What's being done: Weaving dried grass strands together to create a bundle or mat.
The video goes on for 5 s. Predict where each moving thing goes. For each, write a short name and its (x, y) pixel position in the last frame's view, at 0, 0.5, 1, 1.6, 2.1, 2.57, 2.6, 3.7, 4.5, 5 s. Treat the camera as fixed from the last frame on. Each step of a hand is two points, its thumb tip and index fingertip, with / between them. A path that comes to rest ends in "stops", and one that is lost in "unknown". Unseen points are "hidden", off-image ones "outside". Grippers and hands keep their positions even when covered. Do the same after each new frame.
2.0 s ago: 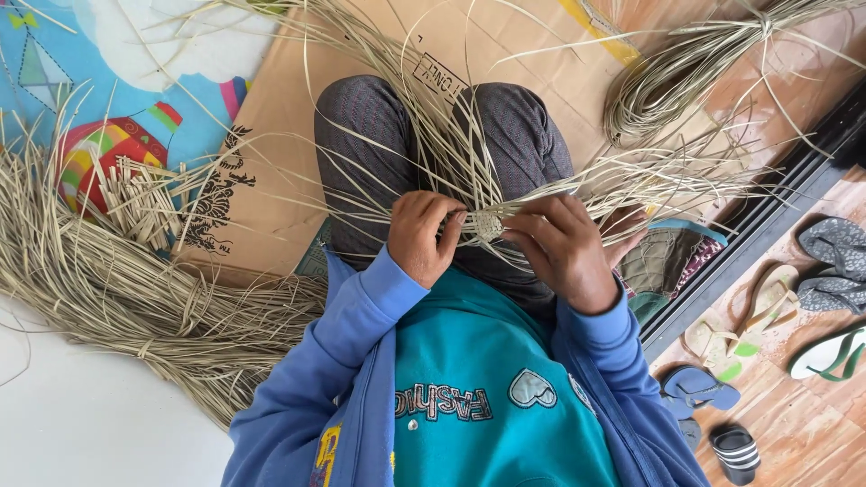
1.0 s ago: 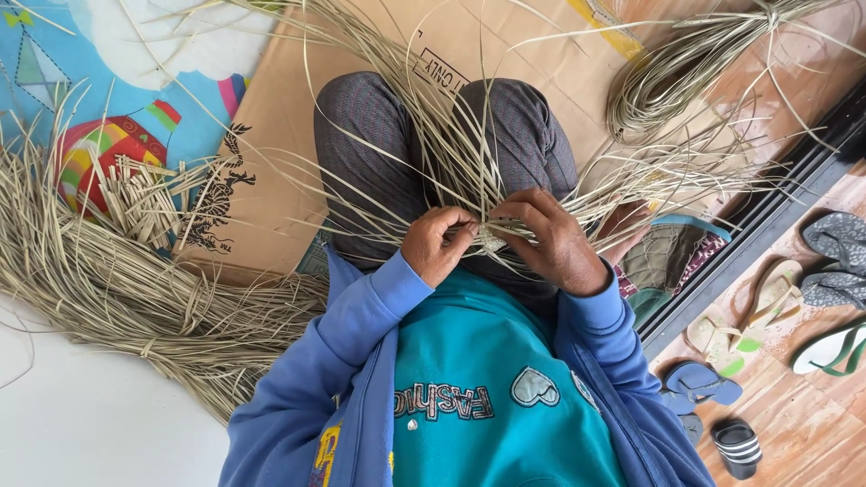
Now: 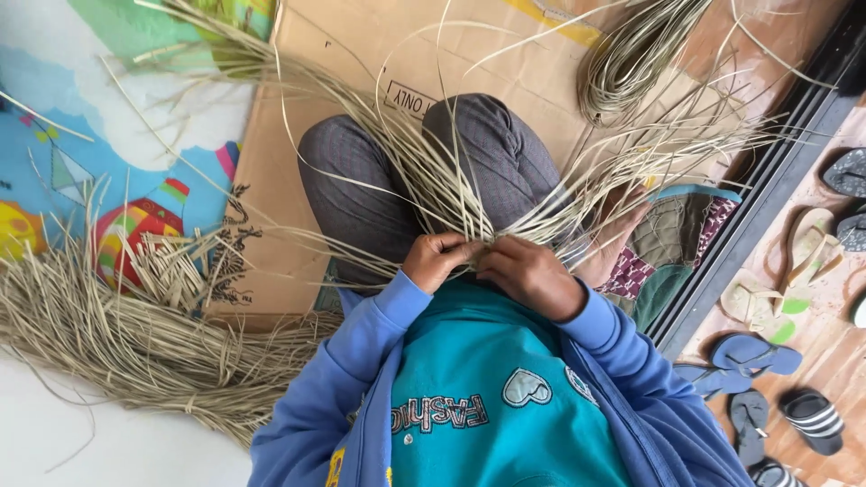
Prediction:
partly woven grass piece with long loose strands: (479, 250) (479, 224) (466, 207) (457, 225) (482, 196) (477, 195) (478, 195) (475, 211) stops
left hand: (479, 245)/(476, 256) (463, 222)/(457, 238) (445, 208)/(450, 208) (431, 126)/(431, 138) (314, 78)/(223, 53) (442, 202)/(445, 199) (444, 202)/(447, 198) (455, 212)/(455, 216) (465, 208)/(466, 210) (461, 207)/(465, 209)
right hand: (475, 271)/(480, 266) (489, 262)/(491, 252) (475, 216)/(482, 178) (492, 225)/(463, 202) (496, 212)/(498, 174) (497, 206)/(500, 178) (497, 205)/(500, 178) (576, 221)/(562, 180) (477, 237)/(478, 219) (487, 215)/(475, 214)

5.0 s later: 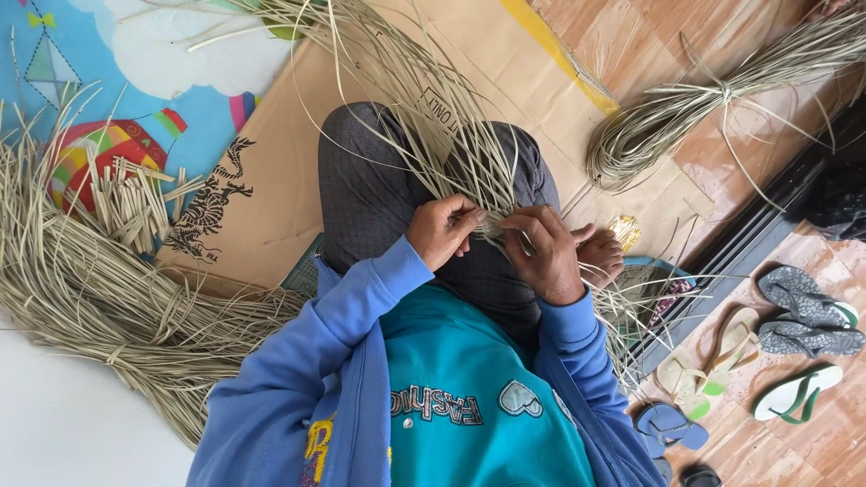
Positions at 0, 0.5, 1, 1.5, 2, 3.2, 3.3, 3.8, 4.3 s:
left hand: (480, 214)/(481, 218) (486, 235)/(475, 232) (471, 222)/(473, 218) (476, 222)/(480, 217) (474, 214)/(478, 212) (473, 227)/(479, 220) (476, 226)/(485, 214) (477, 221)/(478, 217) (479, 217)/(482, 215)
right hand: (508, 227)/(501, 222) (508, 229)/(502, 226) (505, 229)/(503, 222) (502, 231)/(501, 224) (482, 245)/(505, 238) (496, 240)/(511, 233) (501, 238)/(508, 232) (483, 200)/(489, 203) (492, 199)/(501, 199)

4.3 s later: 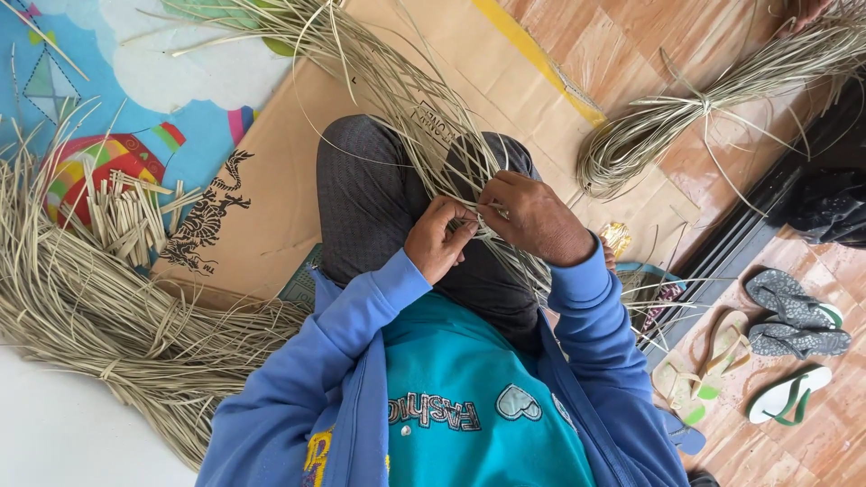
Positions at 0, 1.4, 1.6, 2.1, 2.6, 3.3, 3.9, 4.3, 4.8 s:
partly woven grass piece with long loose strands: (482, 222) (482, 221) (481, 222) (497, 231) (497, 230) (498, 228) (490, 235) (491, 231) (484, 225)
left hand: (470, 224)/(472, 222) (470, 224)/(470, 222) (469, 220)/(462, 214) (476, 231)/(473, 232) (485, 243)/(474, 238) (447, 224)/(455, 215) (475, 218)/(477, 225) (475, 220)/(479, 220) (463, 217)/(466, 216)
right hand: (481, 206)/(490, 206) (492, 209)/(492, 208) (491, 217)/(491, 215) (504, 263)/(494, 260) (501, 260)/(490, 261) (499, 276)/(510, 264) (489, 245)/(508, 246) (500, 239)/(512, 235) (527, 231)/(510, 234)

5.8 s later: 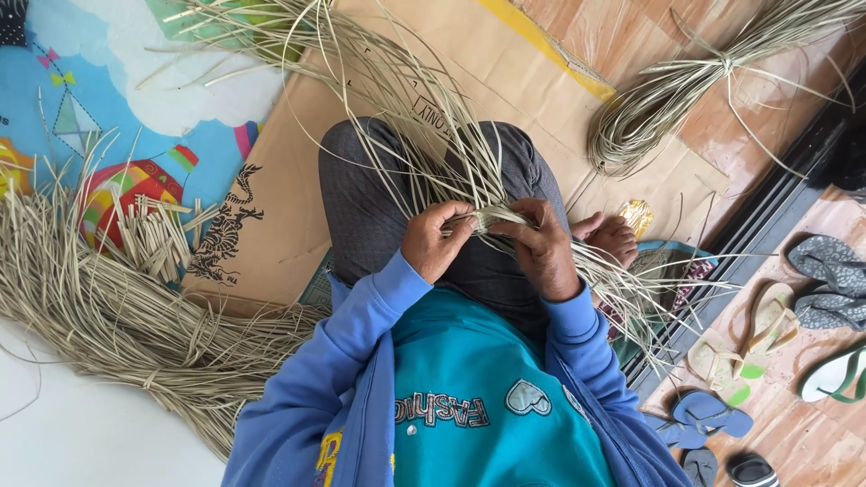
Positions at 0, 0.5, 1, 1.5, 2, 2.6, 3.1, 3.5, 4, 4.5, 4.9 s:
left hand: (474, 218)/(474, 209) (475, 238)/(470, 218) (481, 229)/(473, 234) (500, 206)/(478, 237) (471, 224)/(475, 210) (472, 220)/(475, 215) (472, 223)/(478, 217) (470, 219)/(478, 214) (472, 235)/(476, 222) (480, 235)/(476, 227) (478, 234)/(470, 235)
right hand: (513, 224)/(488, 226) (508, 240)/(510, 227) (485, 248)/(482, 249) (474, 258)/(500, 203) (491, 241)/(508, 204) (487, 249)/(518, 202) (469, 236)/(473, 236) (472, 233)/(468, 238) (559, 228)/(578, 207) (638, 301)/(691, 283) (512, 245)/(511, 245)

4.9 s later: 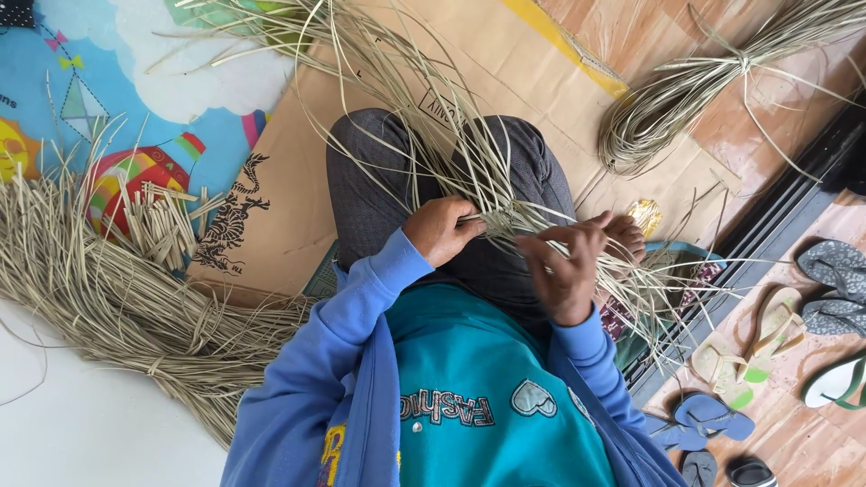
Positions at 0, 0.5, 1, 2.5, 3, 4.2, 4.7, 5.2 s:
partly woven grass piece with long loose strands: (498, 223) (495, 222) (498, 222) (494, 214) (497, 213) (495, 231) (532, 228) (502, 249)
left hand: (482, 228)/(474, 228) (477, 223)/(472, 230) (480, 227)/(471, 232) (473, 216)/(466, 224) (474, 221)/(466, 225) (468, 225)/(472, 220) (492, 222)/(465, 247) (451, 238)/(445, 235)
right hand: (518, 239)/(516, 239) (497, 241)/(502, 238) (488, 246)/(492, 246) (508, 216)/(514, 213) (515, 207)/(520, 207) (476, 259)/(502, 219) (494, 286)/(504, 254) (618, 183)/(619, 181)

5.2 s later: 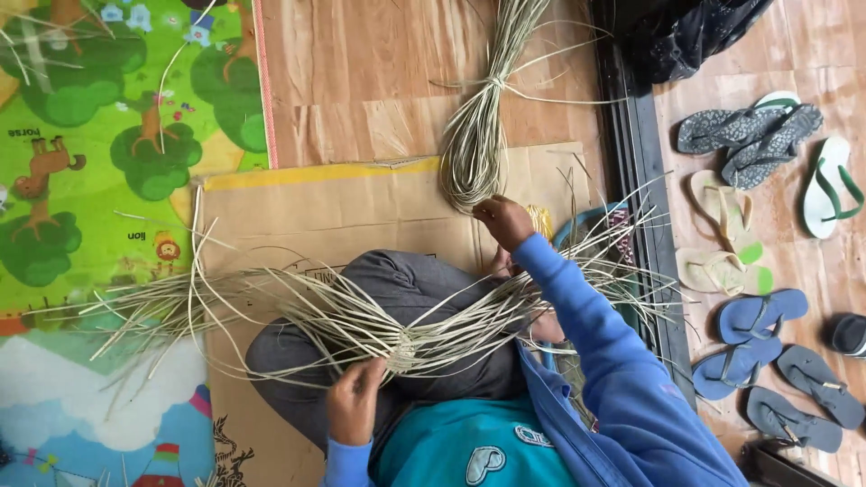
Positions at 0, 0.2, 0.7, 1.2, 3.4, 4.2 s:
single dried grass strand: hidden hidden hidden hidden (404, 205) (372, 310)
left hand: (381, 366)/(381, 364) (332, 378)/(340, 373) (317, 397)/(324, 391) (327, 386)/(334, 383) (259, 380)/(251, 358) (358, 328)/(357, 322)
right hand: (476, 213)/(477, 210) (473, 194)/(472, 193) (509, 190)/(508, 189) (472, 187)/(469, 185) (509, 175)/(510, 155) (391, 307)/(380, 306)

